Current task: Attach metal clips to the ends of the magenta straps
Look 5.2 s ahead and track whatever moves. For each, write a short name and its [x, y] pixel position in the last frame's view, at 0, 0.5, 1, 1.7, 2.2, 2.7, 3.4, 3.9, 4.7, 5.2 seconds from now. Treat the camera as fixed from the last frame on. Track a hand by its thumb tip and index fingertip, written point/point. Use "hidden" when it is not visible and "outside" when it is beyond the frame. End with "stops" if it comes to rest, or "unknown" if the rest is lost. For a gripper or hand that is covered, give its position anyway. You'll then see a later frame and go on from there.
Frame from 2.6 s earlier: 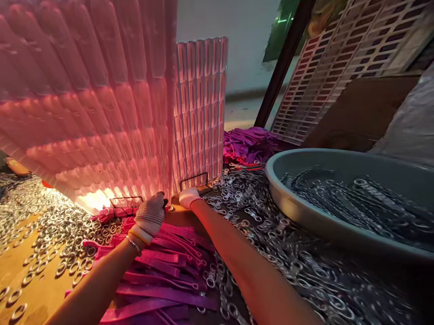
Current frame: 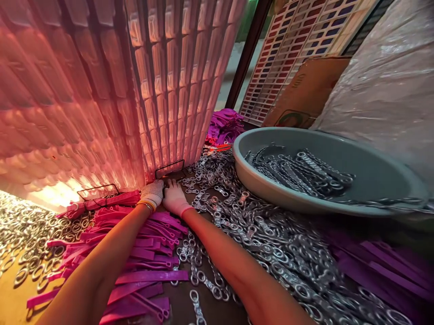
translucent ribbed plastic tray on wire stand: [178, 83] [171, 82] [163, 87] stops
right hand: [165, 196]/[166, 189] [172, 192]/[173, 188] [175, 189]/[177, 183] [177, 190]/[178, 183] [186, 200]/[187, 194] [156, 203]/[155, 204] outside outside outside unknown

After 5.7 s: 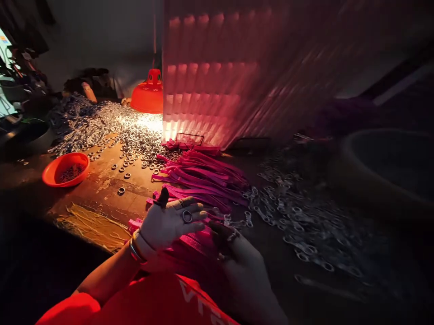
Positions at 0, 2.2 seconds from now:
left hand: [172, 190]/[194, 200] [215, 230]/[219, 221]
right hand: [220, 245]/[208, 224] [220, 249]/[209, 243]

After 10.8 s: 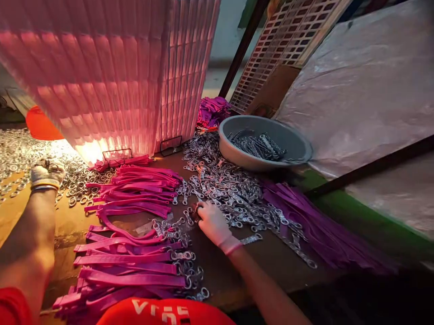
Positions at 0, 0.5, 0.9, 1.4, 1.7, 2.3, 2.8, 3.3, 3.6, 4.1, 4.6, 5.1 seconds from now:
handful of metal rings: hidden [104, 220] [136, 258] [138, 263] [134, 271] [140, 279] [140, 270] [136, 248] [137, 238] [137, 225] [140, 211] [148, 216]
magenta strap: hidden hidden hidden hidden hidden hidden hidden hidden [140, 209] [145, 209] [150, 207] [147, 216]
silver metal swivel clip: [195, 211] [183, 215] [149, 247] [149, 241] [151, 236] [160, 247] [156, 245] [171, 221] [171, 212] [168, 214] [162, 217] [163, 218]
right hand: [203, 216]/[196, 213] [186, 220]/[174, 213] [144, 248]/[137, 236] [150, 242]/[150, 233] [152, 239]/[150, 230] [171, 254]/[164, 259] [169, 256]/[164, 258] [178, 222]/[170, 220] [177, 216]/[171, 215] [163, 210]/[161, 209] [162, 220]/[153, 212] [160, 219]/[159, 224]

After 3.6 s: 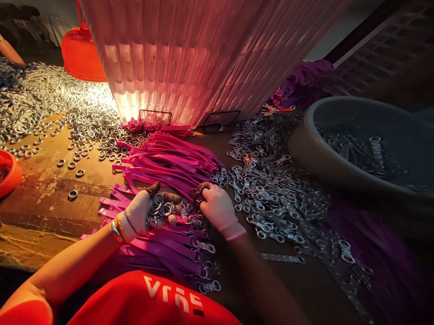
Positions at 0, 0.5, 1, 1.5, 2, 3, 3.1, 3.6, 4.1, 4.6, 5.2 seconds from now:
handful of metal rings: [160, 210] [163, 197] [168, 183] [177, 192] [159, 217] hidden hidden hidden hidden hidden hidden
magenta strap: [170, 182] [173, 183] [179, 182] [176, 192] [150, 203] [152, 196] stops
silver metal swivel clip: [198, 193] [198, 196] [190, 197] [195, 200] [186, 218] [177, 220] [179, 223] hidden hidden hidden hidden
silver metal swivel clip: hidden hidden hidden hidden hidden hidden hidden [213, 203] [215, 209] [184, 235] [182, 232]
left hand: [163, 185]/[179, 198] [176, 180]/[180, 183] [175, 168]/[178, 171] [189, 186]/[190, 187] [176, 210]/[168, 221] [174, 225]/[170, 234] [172, 227]/[168, 236] [187, 218]/[186, 223] [194, 235]/[189, 237] [179, 240]/[181, 244] [179, 243]/[185, 244]
right hand: [204, 199]/[197, 196] [193, 190]/[189, 187] [189, 200]/[180, 188] [193, 201]/[188, 205] [196, 230]/[184, 217] [194, 233]/[186, 230] [191, 238]/[186, 236] [225, 211]/[219, 208] [221, 212]/[215, 204] [192, 247]/[167, 228] [189, 239]/[175, 212]

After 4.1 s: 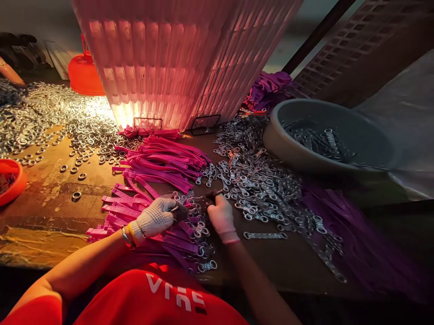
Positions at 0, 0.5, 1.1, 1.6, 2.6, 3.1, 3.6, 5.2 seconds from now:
silver metal swivel clip: [208, 199] [180, 217] [179, 213] [178, 214] [186, 204] [175, 206] [171, 222] [193, 207]
left hand: [189, 214]/[185, 219] [177, 222]/[179, 224] [177, 223]/[182, 223] unknown
right hand: [213, 200]/[207, 195] [188, 225]/[166, 212] [186, 220]/[172, 196] [189, 225]/[167, 207] [190, 200]/[186, 191] [183, 217]/[164, 201] unknown

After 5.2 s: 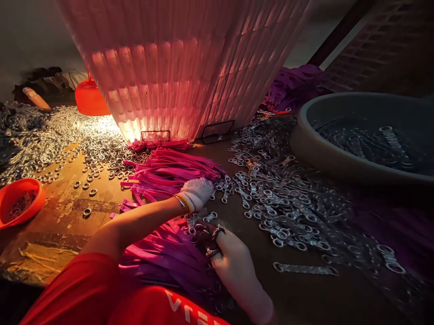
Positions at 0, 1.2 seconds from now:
magenta strap: [186, 183] [170, 218]
silver metal swivel clip: [205, 232] [181, 247]
left hand: [211, 196]/[212, 196] [174, 251]/[172, 259]
right hand: [214, 245]/[201, 233] [200, 266]/[189, 260]

